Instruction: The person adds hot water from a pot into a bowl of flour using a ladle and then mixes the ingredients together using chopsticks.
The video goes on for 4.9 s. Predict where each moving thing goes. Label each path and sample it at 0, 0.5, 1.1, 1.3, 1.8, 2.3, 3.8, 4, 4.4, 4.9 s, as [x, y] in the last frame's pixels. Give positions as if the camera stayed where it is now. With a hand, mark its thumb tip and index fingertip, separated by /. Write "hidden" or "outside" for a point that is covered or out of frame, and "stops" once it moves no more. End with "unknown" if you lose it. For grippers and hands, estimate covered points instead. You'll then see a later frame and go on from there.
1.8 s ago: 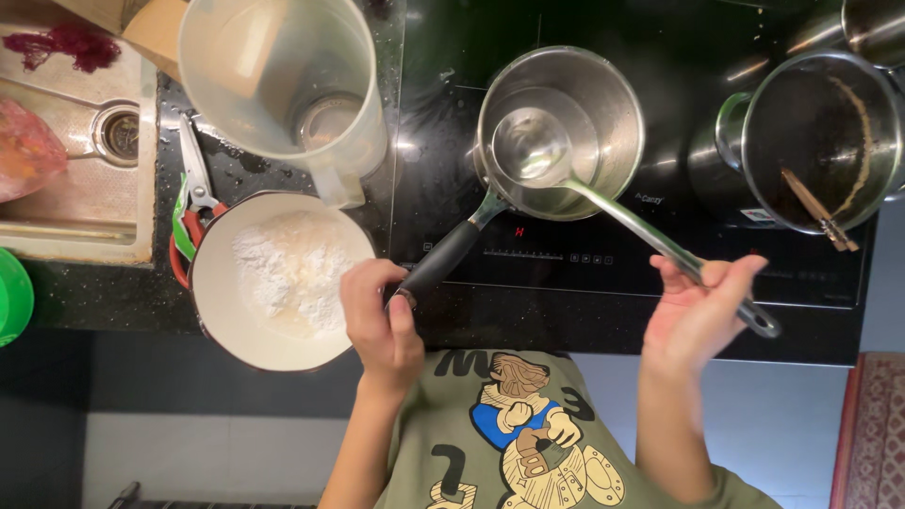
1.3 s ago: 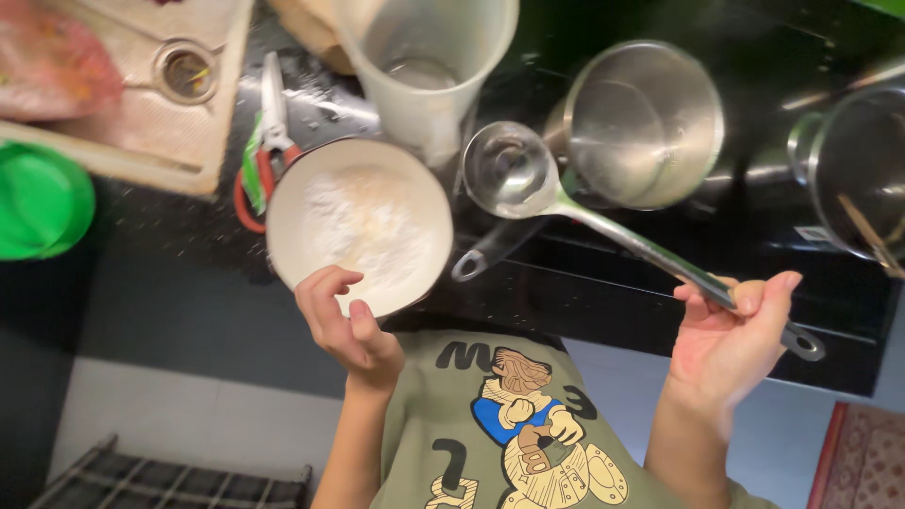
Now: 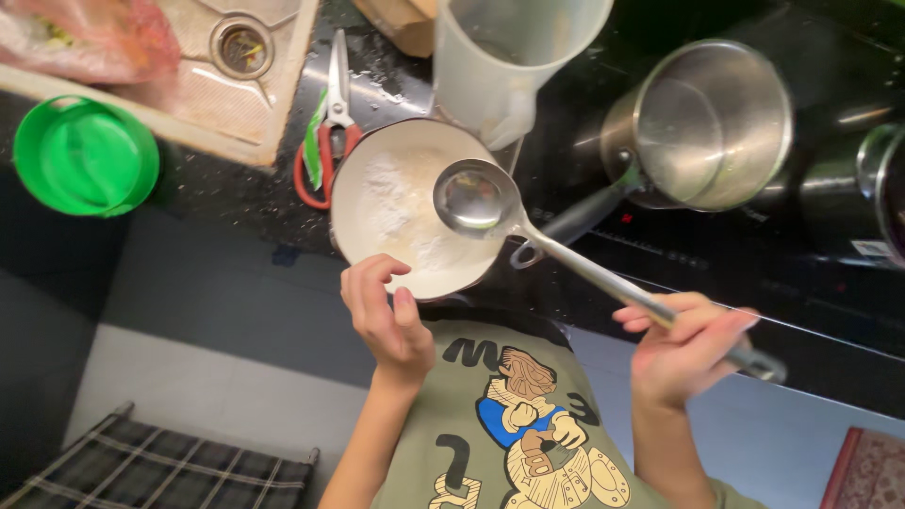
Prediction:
steel ladle: [601, 277] [810, 267] [791, 234] [766, 232] [792, 235] [724, 260] [727, 253] [800, 254] [811, 246] [764, 236]
left hand: [406, 289]/[403, 270] [588, 270]/[587, 257] [627, 258]/[627, 242] [615, 262]/[615, 244] [583, 269]/[581, 254] [478, 294]/[467, 279] [522, 285]/[516, 266] [550, 276]/[550, 260] [596, 274]/[598, 258] [586, 279]/[590, 264]
right hand: [744, 335]/[669, 349] outside/[866, 359] [861, 283]/[795, 294] [858, 277]/[799, 288] outside/[865, 320] outside/[854, 332] [894, 323]/[831, 348] outside/[849, 353] [856, 305]/[789, 306] [866, 286]/[807, 293]

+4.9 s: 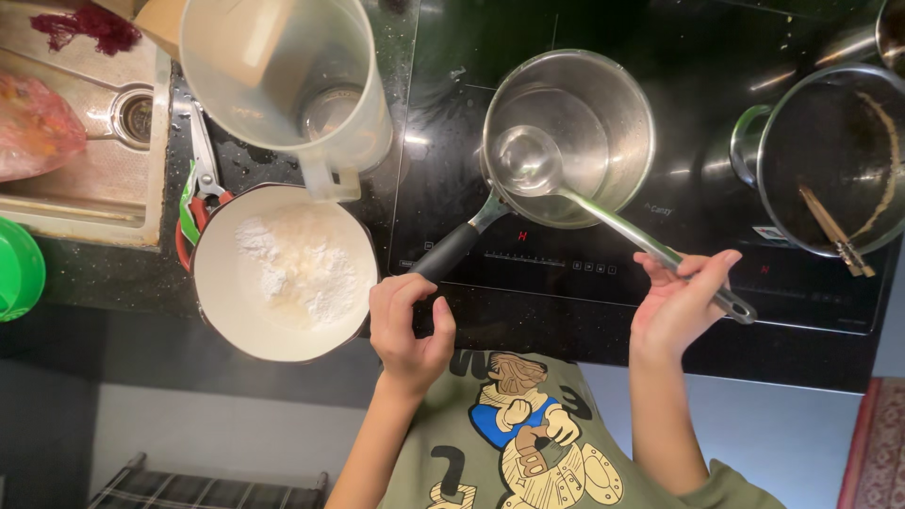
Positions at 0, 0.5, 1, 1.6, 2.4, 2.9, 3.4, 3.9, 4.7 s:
steel ladle: [619, 225] [620, 250] [309, 368] [548, 291] [588, 195] [489, 178] hidden hidden hidden
left hand: [439, 299]/[430, 286] [370, 326]/[359, 318] [266, 405]/[258, 397] [337, 374]/[327, 367] [456, 356]/[444, 347] [289, 419]/[269, 410] [33, 500]/[15, 484] outside outside
right hand: [738, 257]/[690, 270] [803, 311]/[734, 332] [443, 412]/[445, 394] [732, 340]/[668, 368] [667, 243]/[648, 245] [452, 308]/[458, 295] [69, 443]/[60, 416] [17, 350]/[21, 343] outside

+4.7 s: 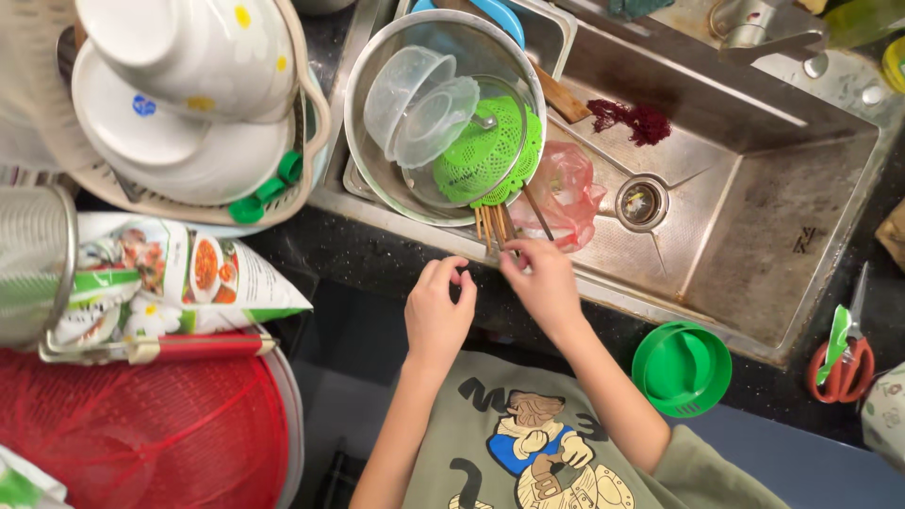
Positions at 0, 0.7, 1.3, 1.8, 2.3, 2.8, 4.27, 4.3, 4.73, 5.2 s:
pair of brown wooden chopsticks: [495, 219] [495, 219] [507, 232] [511, 226] [504, 231] [508, 253] outside outside outside outside
left hand: [467, 275]/[463, 265] [481, 277]/[477, 265] [486, 282]/[480, 271] [504, 276]/[491, 265] [508, 286]/[498, 293] [506, 319]/[494, 335] [539, 507]/[549, 494] outside/[548, 499] outside outside
right hand: [506, 251]/[510, 239] [502, 279]/[518, 284] [515, 278]/[509, 296] [527, 283]/[534, 304] [508, 261]/[510, 284] [516, 306]/[519, 337] outside outside outside outside

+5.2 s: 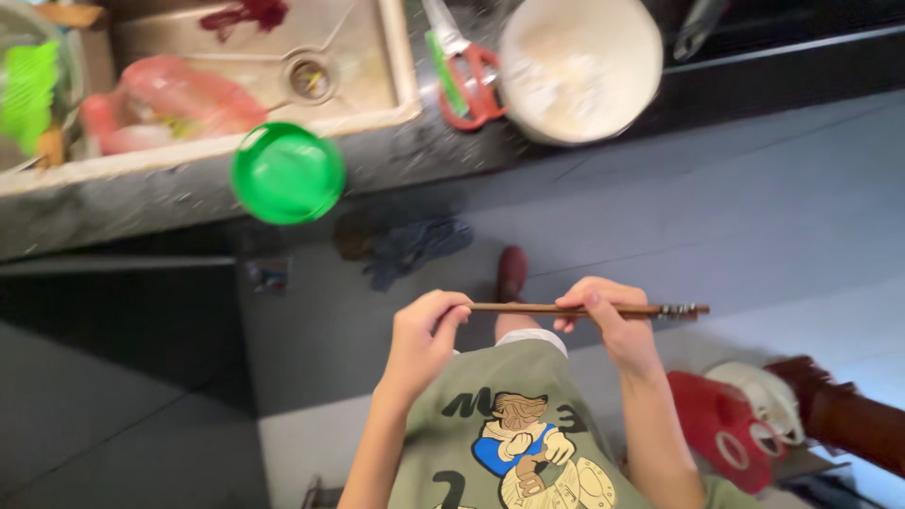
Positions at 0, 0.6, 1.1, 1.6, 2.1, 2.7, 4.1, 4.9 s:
pair of brown wooden chopsticks: [583, 310] [648, 154] [623, 164] [596, 148] [617, 125] [612, 138] [616, 171] [646, 148]
left hand: [461, 311]/[465, 304] [489, 172]/[481, 165] [499, 143]/[487, 127] [497, 144]/[487, 130] stops
right hand: [589, 293]/[566, 305] [640, 149]/[635, 145] [607, 164]/[600, 161] [585, 145]/[576, 142] [606, 125]/[597, 118] [599, 141]/[591, 136] [601, 177]/[593, 170] [628, 147]/[622, 147]

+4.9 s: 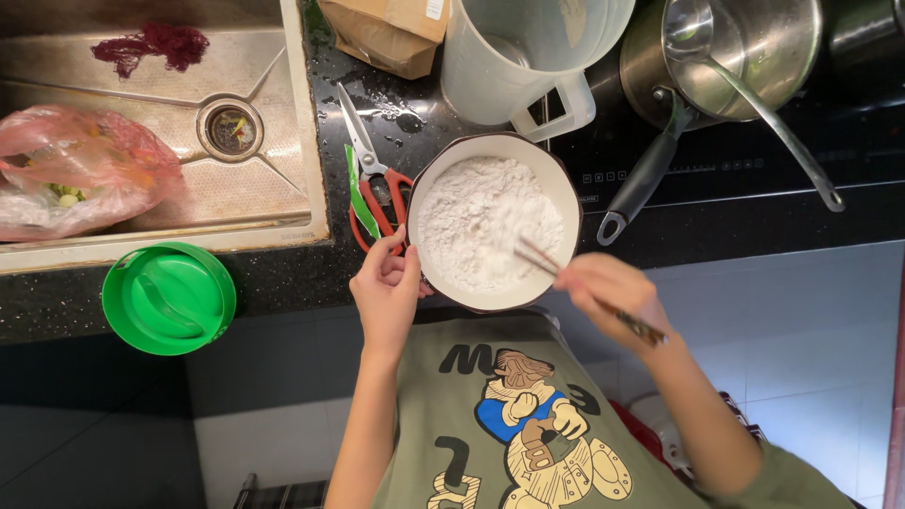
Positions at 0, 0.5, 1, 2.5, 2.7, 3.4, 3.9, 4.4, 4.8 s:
pair of brown wooden chopsticks: [590, 293] [585, 264] [558, 276] [603, 302] [562, 295] [561, 270] [554, 264] [562, 273] [578, 290]
right hand: [569, 287]/[562, 282] [566, 254]/[558, 254] [539, 282]/[537, 273] [577, 290]/[579, 291] [537, 287]/[541, 283] [542, 262]/[537, 261] [531, 263]/[526, 260] [539, 276]/[546, 267] [556, 285]/[558, 280]

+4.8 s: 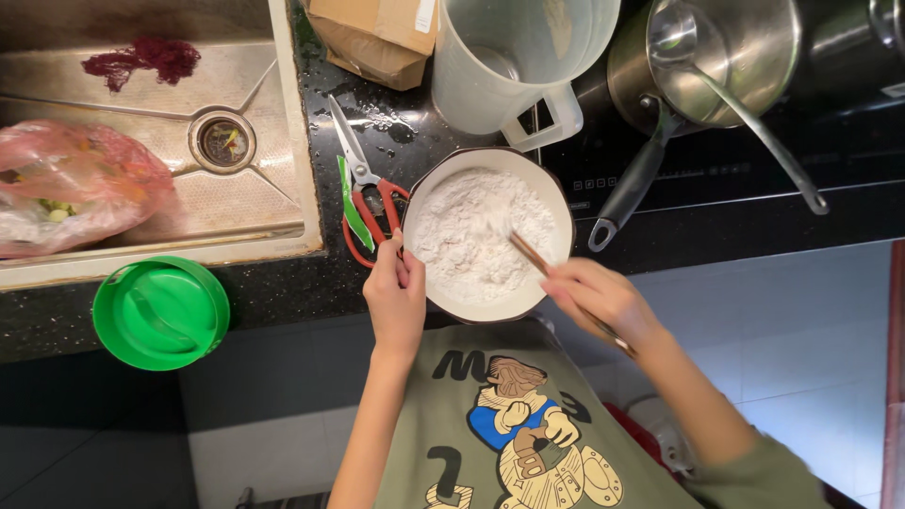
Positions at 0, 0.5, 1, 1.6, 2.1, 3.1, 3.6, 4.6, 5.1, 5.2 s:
pair of brown wooden chopsticks: [571, 294] [552, 280] [552, 304] [615, 320] [580, 285] [601, 298] [549, 312] [539, 263] [592, 298] [588, 276]
right hand: [550, 289]/[551, 284] [535, 281]/[532, 275] [535, 312]/[536, 305] [591, 324]/[581, 317] [556, 275]/[547, 281] [569, 294]/[569, 292] [524, 311]/[523, 310] [527, 256]/[517, 250] [567, 282]/[556, 280] [569, 261]/[560, 258]

